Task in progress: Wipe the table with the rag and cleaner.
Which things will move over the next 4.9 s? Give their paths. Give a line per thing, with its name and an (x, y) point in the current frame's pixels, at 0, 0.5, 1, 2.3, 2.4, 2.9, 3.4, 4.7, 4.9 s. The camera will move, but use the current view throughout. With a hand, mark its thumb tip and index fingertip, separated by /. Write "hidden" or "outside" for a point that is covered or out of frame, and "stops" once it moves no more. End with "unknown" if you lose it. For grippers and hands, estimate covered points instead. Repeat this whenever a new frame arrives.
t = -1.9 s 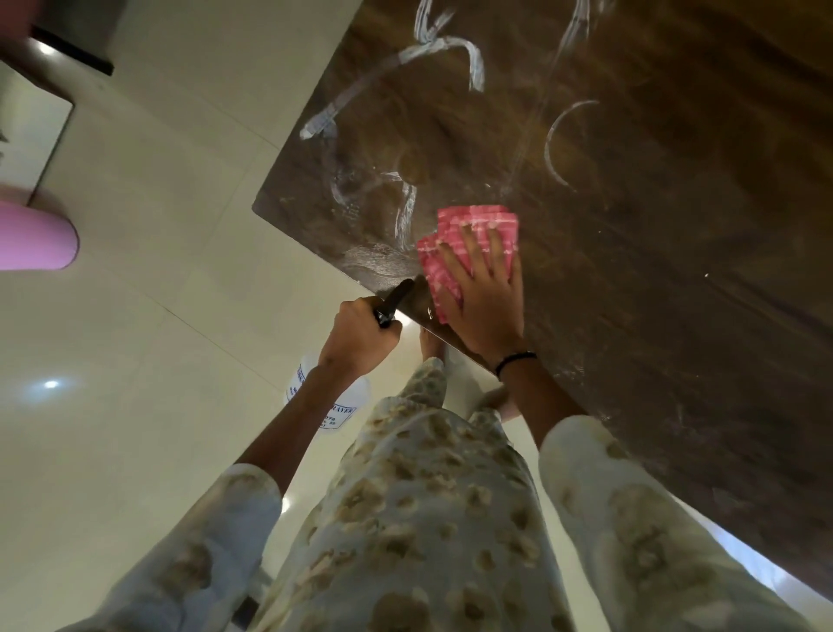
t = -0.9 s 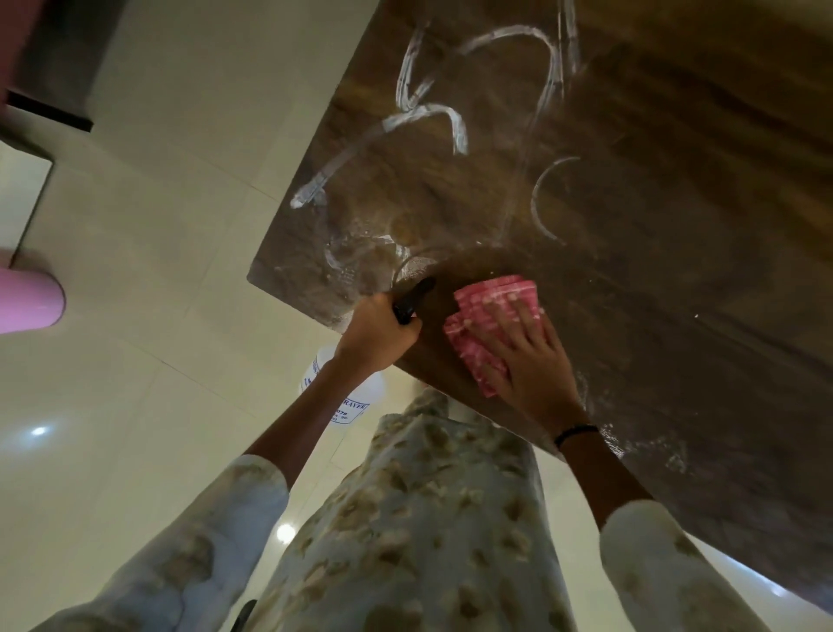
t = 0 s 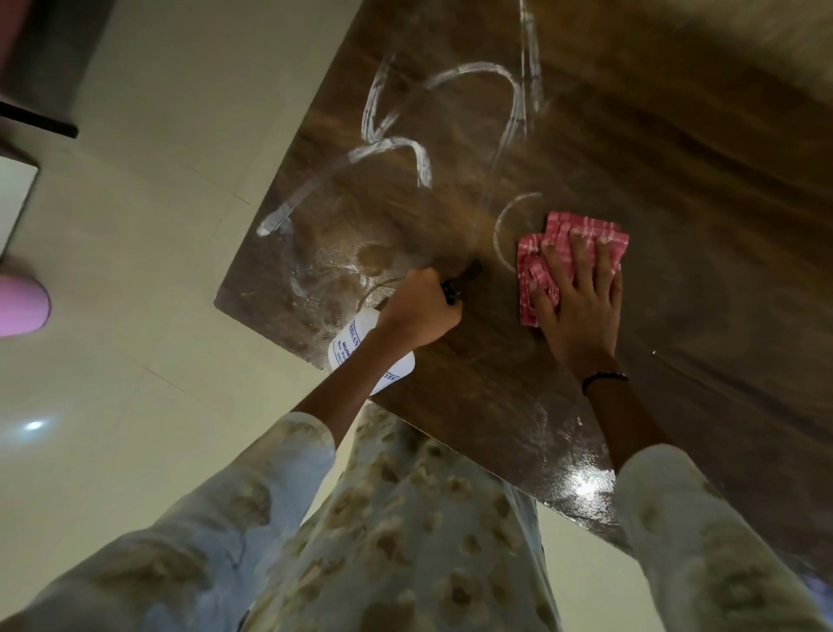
red checkered rag: (569, 263) (512, 295) (489, 236) (532, 144) (550, 170) (560, 78) (648, 61) outside (511, 45)
white spray bottle with black trigger: (388, 332) (378, 315) (400, 290) (437, 207) (436, 202) (441, 166) (466, 136) (379, 122) (372, 112)
left hand: (455, 300)/(443, 303) (438, 267)/(428, 269) (465, 242)/(455, 245) (504, 148)/(495, 154) (505, 136)/(494, 144) (509, 108)/(500, 114) (536, 73)/(522, 75) (449, 53)/(430, 63) (431, 48)/(413, 45)
right hand: (538, 286)/(551, 248) (501, 326)/(495, 284) (471, 268)/(465, 238) (509, 178)/(505, 144) (539, 203)/(528, 168) (536, 107)/(537, 72) (625, 89)/(629, 47) (503, 17)/outside (499, 79)/(493, 42)

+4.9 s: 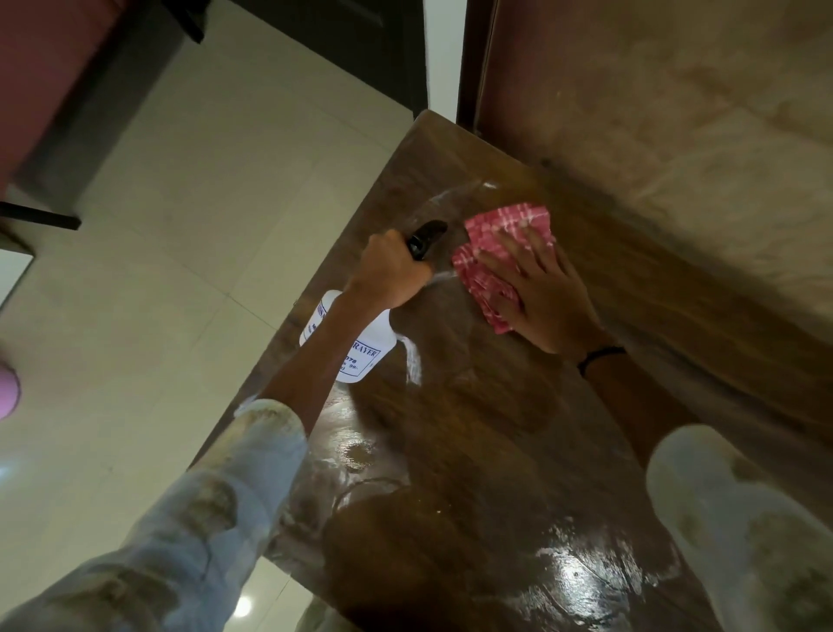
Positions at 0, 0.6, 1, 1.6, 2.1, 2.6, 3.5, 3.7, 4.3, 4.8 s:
red checkered rag: (504, 259) (521, 241) (442, 162) (471, 176) (454, 257) (472, 272) (468, 328) (444, 300) (408, 274) (395, 345)
white spray bottle with black trigger: (362, 318) (337, 298) (309, 300) (298, 345) (283, 404) (318, 469) (285, 475) (281, 465) (255, 435) (242, 459)
left hand: (424, 267)/(407, 253) (385, 238)/(375, 232) (362, 236)/(357, 245) (352, 285)/(347, 289) (335, 343)/(338, 346) (388, 421)/(379, 416) (348, 418)/(339, 420) (335, 403)/(327, 404) (302, 366)/(299, 367) (293, 390)/(293, 397)
right hand: (491, 291)/(486, 251) (505, 270)/(502, 228) (419, 191)/(425, 148) (444, 202)/(452, 158) (440, 287)/(435, 244) (454, 305)/(453, 257) (445, 355)/(448, 311) (417, 330)/(424, 284) (382, 304)/(387, 259) (383, 378)/(376, 336)

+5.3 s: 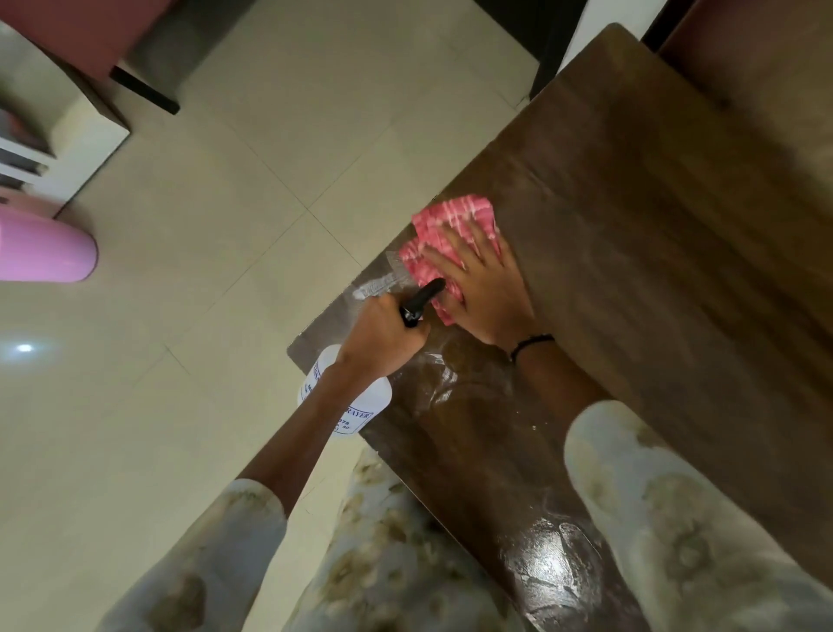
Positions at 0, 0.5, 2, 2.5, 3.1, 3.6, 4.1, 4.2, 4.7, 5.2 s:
red checkered rag: (453, 251) (538, 287) (420, 259) (477, 330) (478, 331) (447, 423) (406, 431) (423, 413) (407, 347) (316, 345)
white spray bottle with black trigger: (359, 371) (364, 435) (324, 419) (338, 509) (311, 526) (299, 530) (282, 517) (282, 501) (262, 471) (245, 441)
left hand: (421, 319)/(422, 329) (431, 378)/(425, 384) (374, 359)/(380, 355) (404, 456)/(398, 467) (359, 461)/(357, 471) (341, 459)/(337, 471) (326, 442)/(319, 459) (325, 433)/(321, 446) (298, 405)/(290, 422) (282, 381)/(282, 387)
right hand: (438, 288)/(431, 246) (510, 312)/(519, 269) (398, 292)/(396, 248) (459, 358)/(459, 313) (456, 360)/(458, 317) (435, 454)/(426, 410) (392, 459)/(386, 416) (407, 438)/(406, 395) (386, 373)/(389, 330) (304, 379)/(305, 356)

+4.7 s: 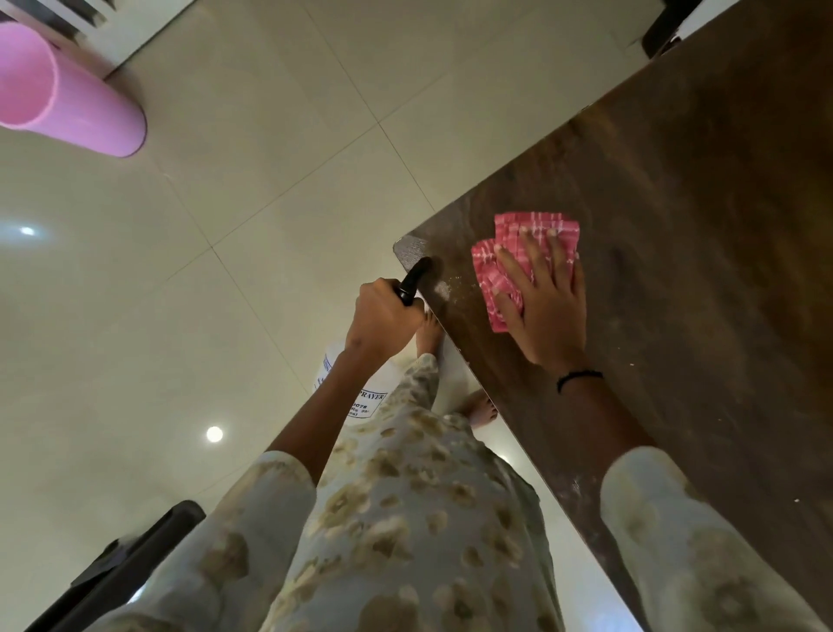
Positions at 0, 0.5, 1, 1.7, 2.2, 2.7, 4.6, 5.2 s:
red checkered rag: (525, 265) (427, 247) (508, 358) (762, 529) (728, 360) (766, 364) (533, 291) (527, 301)
white spray bottle with black trigger: (370, 357) (356, 326) (417, 390) (583, 516) (565, 409) (546, 336) (470, 254) (457, 255)
left hand: (410, 300)/(403, 314) (400, 273)/(397, 280) (483, 348)/(480, 337) (678, 489)/(660, 483) (667, 378)/(634, 366) (644, 284)/(620, 279) (519, 243)/(497, 197) (433, 333)/(397, 265)
right hand: (499, 287)/(506, 245) (412, 278)/(412, 257) (489, 393)/(489, 352) (741, 556)/(759, 515) (695, 373)/(721, 336) (745, 387)/(757, 348) (480, 294)/(521, 269) (572, 390)/(571, 352)

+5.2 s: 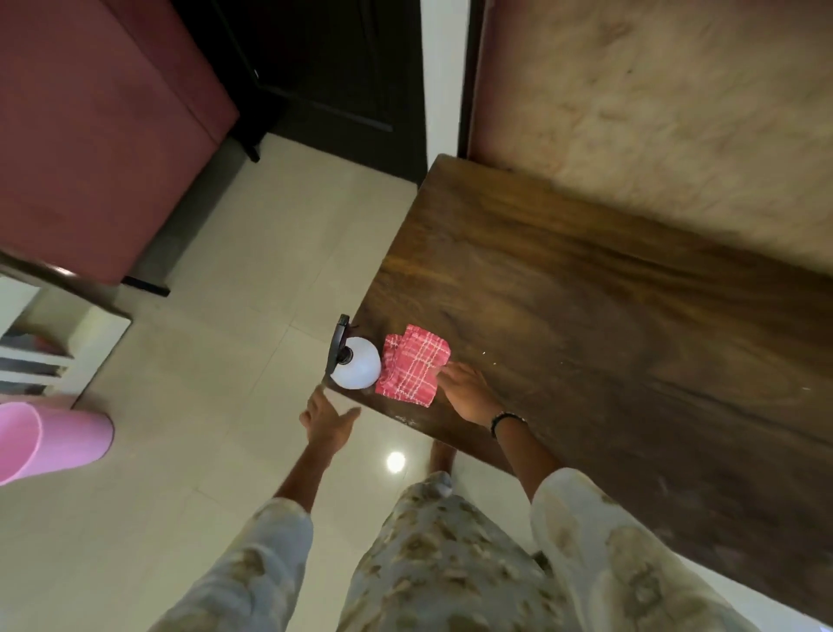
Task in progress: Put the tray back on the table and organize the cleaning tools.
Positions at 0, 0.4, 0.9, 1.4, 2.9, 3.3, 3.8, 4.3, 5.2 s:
brick-patterned tray with cups, bowl and spoon: hidden outside outside outside outside outside outside outside (761, 440)
left hand: (362, 411)/(322, 388) (540, 453)/(510, 408) outside outside outside outside outside outside (729, 486)/(703, 450)
right hand: (443, 389)/(435, 372) (712, 413)/(679, 421) outside outside outside outside outside outside outside

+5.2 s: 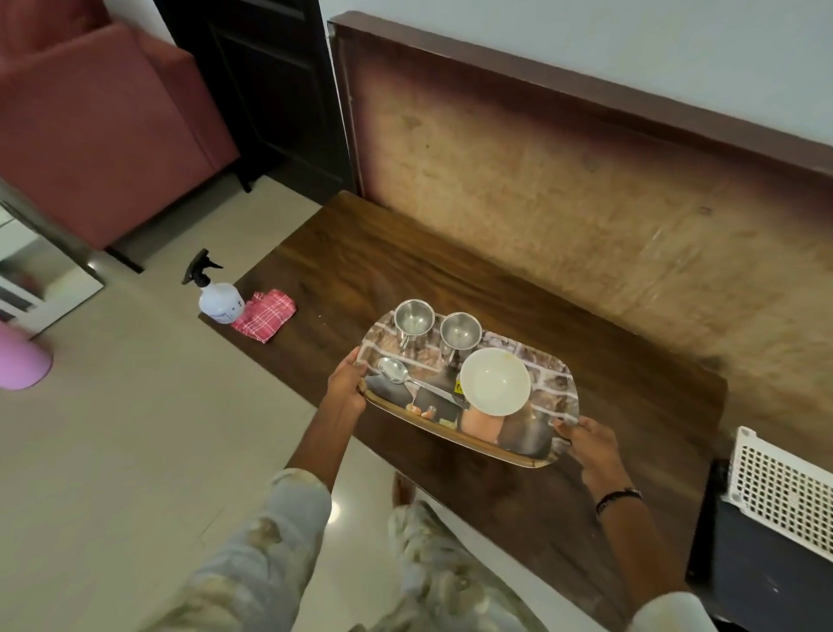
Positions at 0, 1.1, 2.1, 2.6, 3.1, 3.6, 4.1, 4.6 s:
brick-patterned tray with cups, bowl and spoon: (467, 387) (435, 334) (441, 339) (441, 330) (441, 332) (437, 326) stops
left hand: (373, 364)/(377, 350) (368, 321)/(374, 319) unknown
right hand: (552, 424)/(556, 421) (488, 376)/(492, 375) (489, 378)/(494, 373) (486, 378)/(492, 374) (486, 373)/(494, 374) (504, 376)/(513, 376) (460, 317)/(458, 308) (334, 291)/(326, 284)

